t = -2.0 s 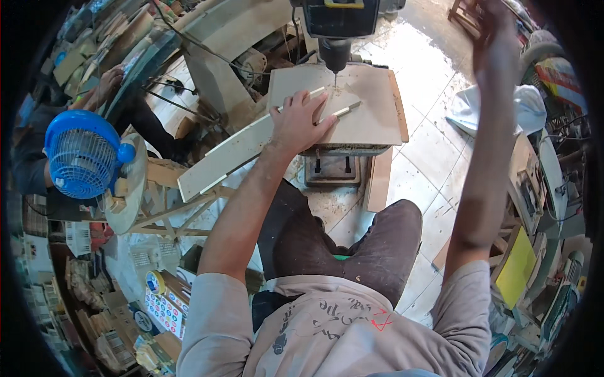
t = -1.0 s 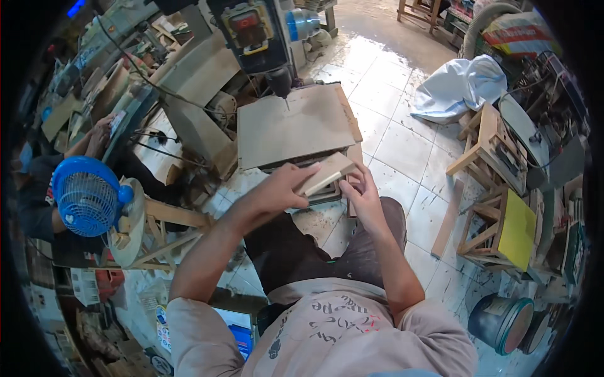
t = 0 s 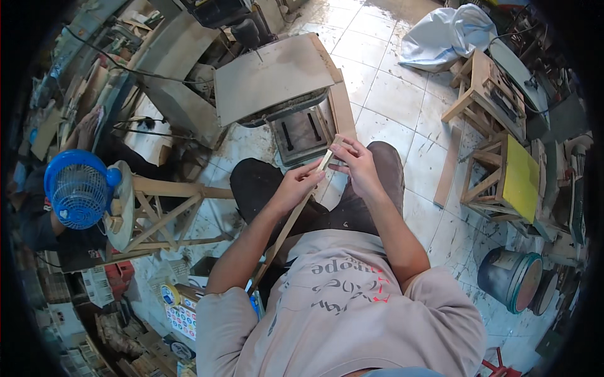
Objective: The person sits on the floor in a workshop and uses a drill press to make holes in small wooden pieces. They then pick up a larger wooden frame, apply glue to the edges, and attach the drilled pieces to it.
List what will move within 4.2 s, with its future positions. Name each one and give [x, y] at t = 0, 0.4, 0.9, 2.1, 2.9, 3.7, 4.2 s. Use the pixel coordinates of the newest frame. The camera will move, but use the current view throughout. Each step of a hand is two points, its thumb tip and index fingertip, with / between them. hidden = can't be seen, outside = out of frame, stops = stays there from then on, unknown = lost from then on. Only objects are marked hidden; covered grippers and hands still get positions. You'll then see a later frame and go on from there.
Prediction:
tapered wooden template with edge strips: [293, 217] [295, 202] [297, 190] [310, 223] [273, 228] [183, 237] [182, 237]
tapered flat wooden plank: [298, 217] [299, 202] [301, 195] [330, 224] [327, 213] [479, 151] [449, 191]
left hand: [322, 173]/[325, 161] [319, 174]/[319, 159] [327, 175]/[327, 145] [312, 251]/[320, 193] [290, 249]/[285, 185] [134, 250]/[102, 196] [113, 225]/[69, 175]
right hand: [336, 147]/[336, 138] [335, 147]/[336, 134] [332, 162]/[335, 141] [325, 253]/[320, 203] [335, 247]/[334, 187] [550, 219]/[554, 206] [459, 234]/[458, 229]

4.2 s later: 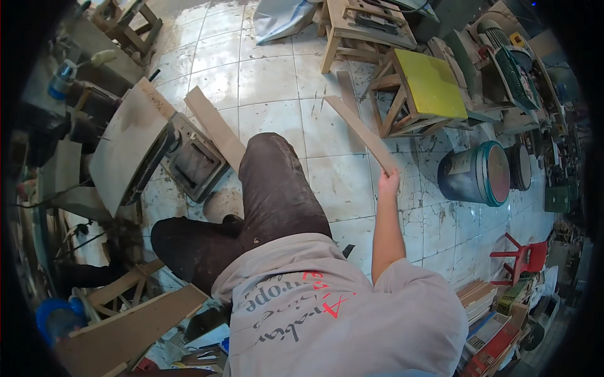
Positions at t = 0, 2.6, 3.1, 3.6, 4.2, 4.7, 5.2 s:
tapered wooden template with edge strips: [132, 332] hidden hidden [132, 303] [132, 338] [118, 342] [103, 333]
tapered flat wooden plank: [362, 134] [356, 112] [353, 112] stops
tapered flat wooden plank: [216, 129] [216, 129] [216, 129] [216, 129] [215, 123] [224, 119] [253, 79]
right hand: [395, 167]/[392, 164] [366, 147]/[367, 147] [366, 145]/[360, 147] [353, 132]/[355, 130] [233, 168]/[235, 138] [228, 125]/[227, 132] [262, 123]/[250, 123]

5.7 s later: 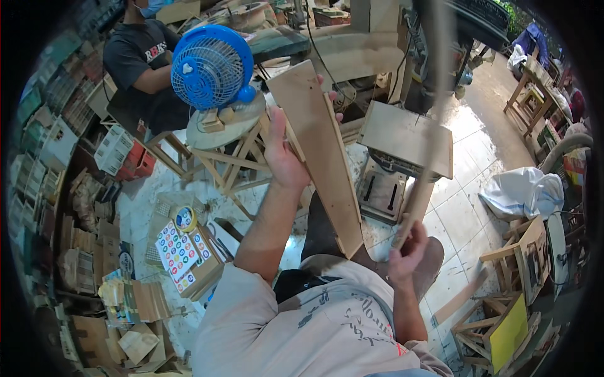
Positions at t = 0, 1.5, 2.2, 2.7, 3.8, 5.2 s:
tapered wooden template with edge strips: [321, 156] [329, 154] [333, 159] [356, 173] [329, 169] [340, 169]
tapered flat wooden plank: [434, 123] [371, 148] [358, 158] [366, 163] [331, 163] [355, 167]
left hand: [266, 106]/[305, 76] [289, 96]/[328, 81] [298, 98]/[333, 88] [308, 43]/[345, 48] [306, 77]/[330, 82] [328, 150]/[349, 110]
right hand: [387, 247]/[415, 221] [391, 244]/[392, 226] [368, 254]/[390, 208] [367, 218]/[386, 176] [337, 226]/[345, 197] [341, 231]/[367, 182]

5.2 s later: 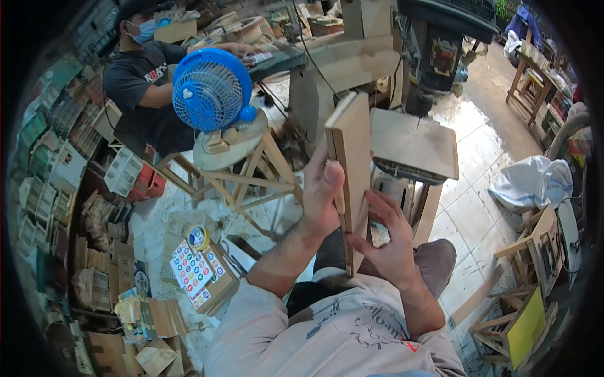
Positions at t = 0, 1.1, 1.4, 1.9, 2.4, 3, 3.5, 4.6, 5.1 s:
tapered wooden template with edge strips: [340, 184] [344, 188] [350, 200] [367, 210] [365, 215] [384, 210] [391, 230] [388, 241] [379, 224]
tapered flat wooden plank: [357, 179] [368, 186] [368, 194] [385, 205] [383, 211] [400, 218] [407, 245] [400, 222] [394, 221]
left hand: [323, 170]/[345, 125] [274, 135]/[297, 103] [368, 148]/[340, 106] [381, 150]/[367, 109] [372, 145]/[358, 113] [386, 139]/[378, 100] [375, 127]/[365, 90] [390, 168]/[365, 100] [353, 199]/[355, 140]
right hand: [347, 243]/[368, 194] [365, 225]/[374, 204] [361, 228]/[374, 194] [384, 195]/[388, 159] [385, 194]/[389, 163] [394, 187]/[401, 152] [397, 193]/[414, 161] [373, 238]/[411, 165] [400, 194]/[430, 131]

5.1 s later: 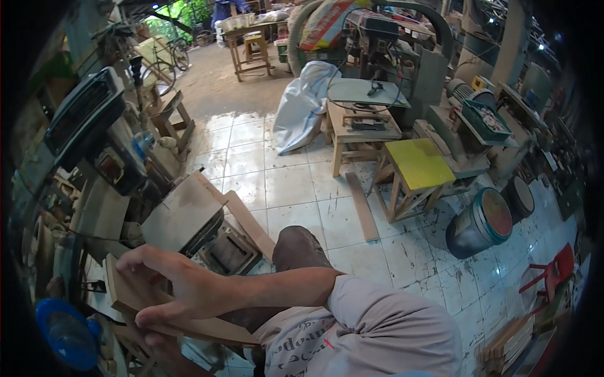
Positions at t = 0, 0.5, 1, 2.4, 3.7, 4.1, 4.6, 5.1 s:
tapered wooden template with edge strips: [179, 332] [174, 320] [170, 315] [177, 295] [173, 295] [165, 292] [153, 289] [165, 284]
tapered flat wooden plank: [184, 319] [185, 309] [175, 304] [182, 289] [174, 288] [165, 299] [176, 276] [160, 284]
left hand: [152, 339]/[128, 293] [167, 317]/[136, 283] [180, 313]/[146, 274] [200, 293]/[189, 281] [164, 289]/[171, 258] [148, 297]/[166, 262] [137, 309]/[155, 266] [150, 297]/[162, 260]
right hand: [146, 323]/[123, 259] [143, 305]/[120, 240] [139, 293]/[115, 235] [148, 262]/[132, 224] [133, 245]/[125, 215] [115, 250]/[108, 216] [151, 228]/[137, 197] [113, 227]/[108, 197]

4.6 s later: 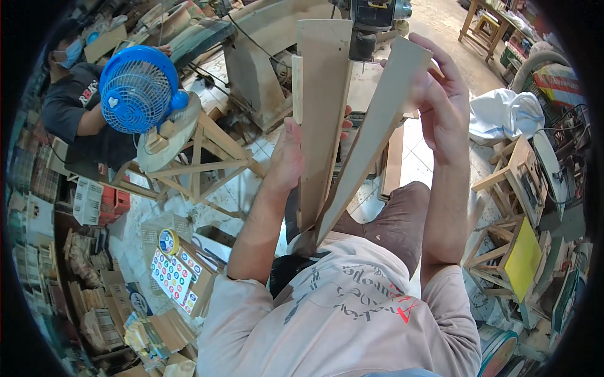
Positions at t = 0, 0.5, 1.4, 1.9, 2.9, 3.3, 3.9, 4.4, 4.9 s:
tapered wooden template with edge strips: [321, 118] [338, 125] [327, 147] [315, 148] [278, 152] [268, 138] [267, 124] [268, 133] [274, 124]
tapered flat wooden plank: [375, 132] [356, 122] [334, 147] [326, 146] [295, 145] [284, 131] [282, 119] [281, 127] [287, 120]
left hand: [285, 118]/[338, 102] [315, 121]/[350, 103] [328, 111]/[351, 101] [290, 112]/[297, 108] [210, 99]/[243, 76] [236, 115]/[281, 94] [254, 125]/[289, 105] [238, 106]/[275, 93] [242, 102]/[278, 87]
right hand: [414, 73]/[409, 37] [386, 29]/[386, 4] [349, 30]/[358, 10] [329, 49]/[352, 29] [334, 223]/[343, 187] [331, 225]/[339, 189] [348, 226]/[350, 200] [345, 225]/[347, 198] [345, 222]/[348, 197]

